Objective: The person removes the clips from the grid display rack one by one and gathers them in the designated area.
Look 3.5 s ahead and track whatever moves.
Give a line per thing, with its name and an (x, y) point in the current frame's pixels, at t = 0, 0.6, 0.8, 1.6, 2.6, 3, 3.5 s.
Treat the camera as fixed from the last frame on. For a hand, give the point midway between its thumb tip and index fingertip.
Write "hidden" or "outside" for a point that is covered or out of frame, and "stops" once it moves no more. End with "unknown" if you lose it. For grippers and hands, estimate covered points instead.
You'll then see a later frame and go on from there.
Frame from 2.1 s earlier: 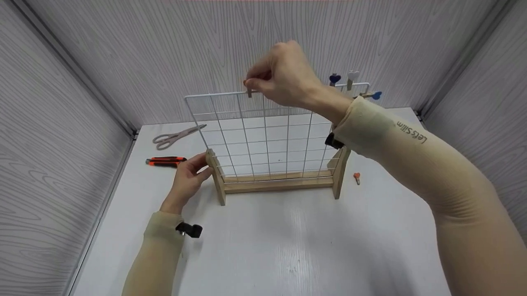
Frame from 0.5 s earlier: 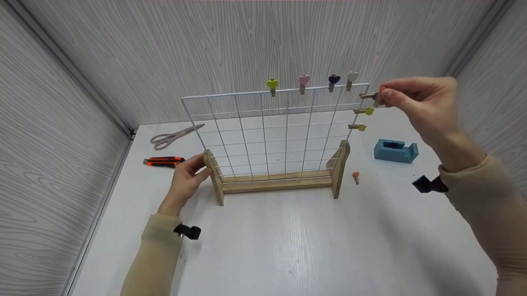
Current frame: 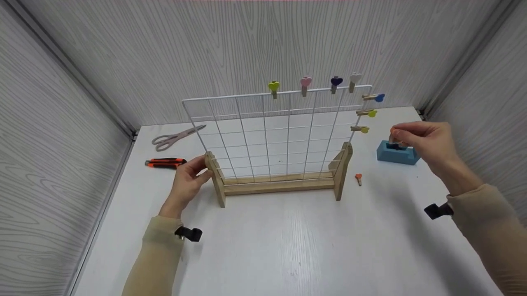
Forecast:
orange heart clip: (393, 136) (378, 173) (373, 177) (369, 178) stops
right hand: (389, 127) (372, 163) (368, 167) (365, 170) (389, 133) (394, 105) (347, 71)

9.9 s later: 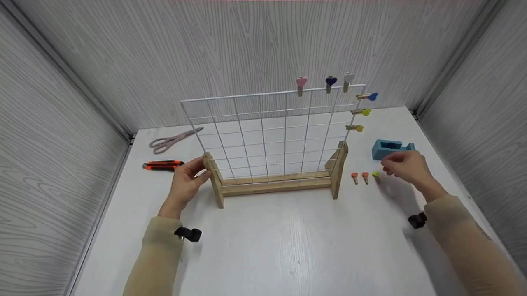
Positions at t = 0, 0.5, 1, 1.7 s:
right hand: (377, 157) (376, 125) (375, 80) (315, 67)

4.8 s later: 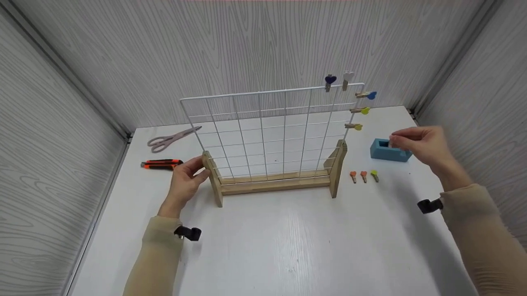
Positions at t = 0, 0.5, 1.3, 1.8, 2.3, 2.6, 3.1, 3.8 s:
pink heart clip: (392, 142) (390, 171) (385, 175) stops
right hand: (388, 133) (384, 161) (381, 168) (382, 166) (390, 149) (383, 129) (372, 83) (328, 73)

